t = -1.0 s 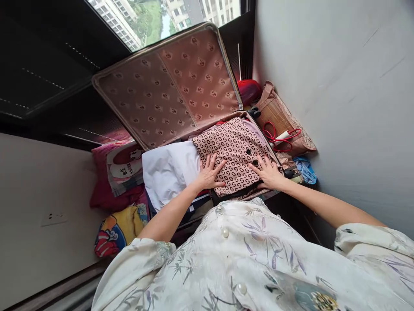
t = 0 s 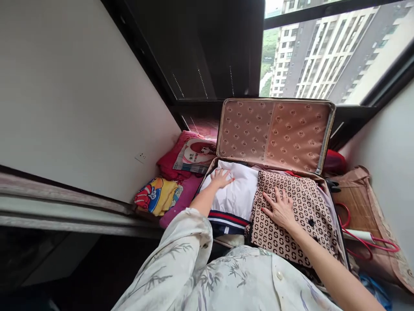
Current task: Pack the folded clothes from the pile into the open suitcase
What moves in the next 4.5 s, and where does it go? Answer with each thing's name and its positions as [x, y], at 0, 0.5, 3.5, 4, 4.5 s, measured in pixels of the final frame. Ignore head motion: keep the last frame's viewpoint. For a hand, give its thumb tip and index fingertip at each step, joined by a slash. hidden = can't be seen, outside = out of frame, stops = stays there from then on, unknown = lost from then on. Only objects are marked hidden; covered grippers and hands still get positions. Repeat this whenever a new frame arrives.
pink cartoon girl pillow: [199, 153] [199, 153] [236, 207] [287, 215] [288, 212]
blue and white plaid cloth: [191, 168] [191, 168] hidden [222, 193] [224, 194]
right hand: [264, 206]/[263, 193] [265, 204]/[263, 190] [260, 212]/[269, 192] [317, 223]/[320, 207] [317, 208]/[331, 191]

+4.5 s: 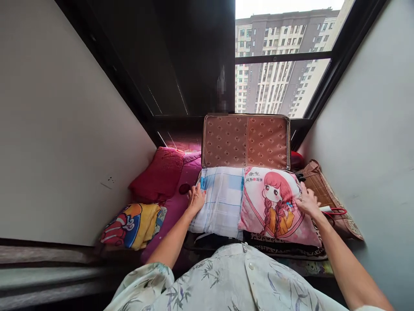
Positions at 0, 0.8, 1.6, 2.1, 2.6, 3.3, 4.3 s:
yellow cartoon blanket: [133, 225] [133, 225] [126, 225] [123, 211] [110, 182] [248, 154] [248, 203]
left hand: [208, 190]/[204, 185] [198, 192]/[199, 187] [149, 210]/[152, 207] [94, 205]/[96, 199] [78, 153]/[90, 144] [199, 167]/[213, 154] [225, 205]/[223, 190]
right hand: [295, 193]/[301, 178] [259, 196]/[262, 185] [263, 197]/[266, 182] [263, 196]/[266, 182] [228, 190]/[236, 163] [300, 157]/[295, 145] [268, 185]/[275, 174]

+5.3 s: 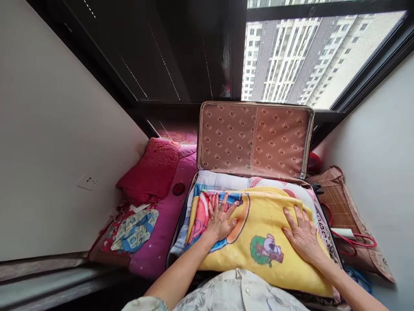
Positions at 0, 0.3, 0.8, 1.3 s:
yellow cartoon blanket: [259, 235] [263, 219] stops
right hand: [285, 227]/[284, 210] [285, 202]/[277, 190] [266, 114]/[270, 105] unknown

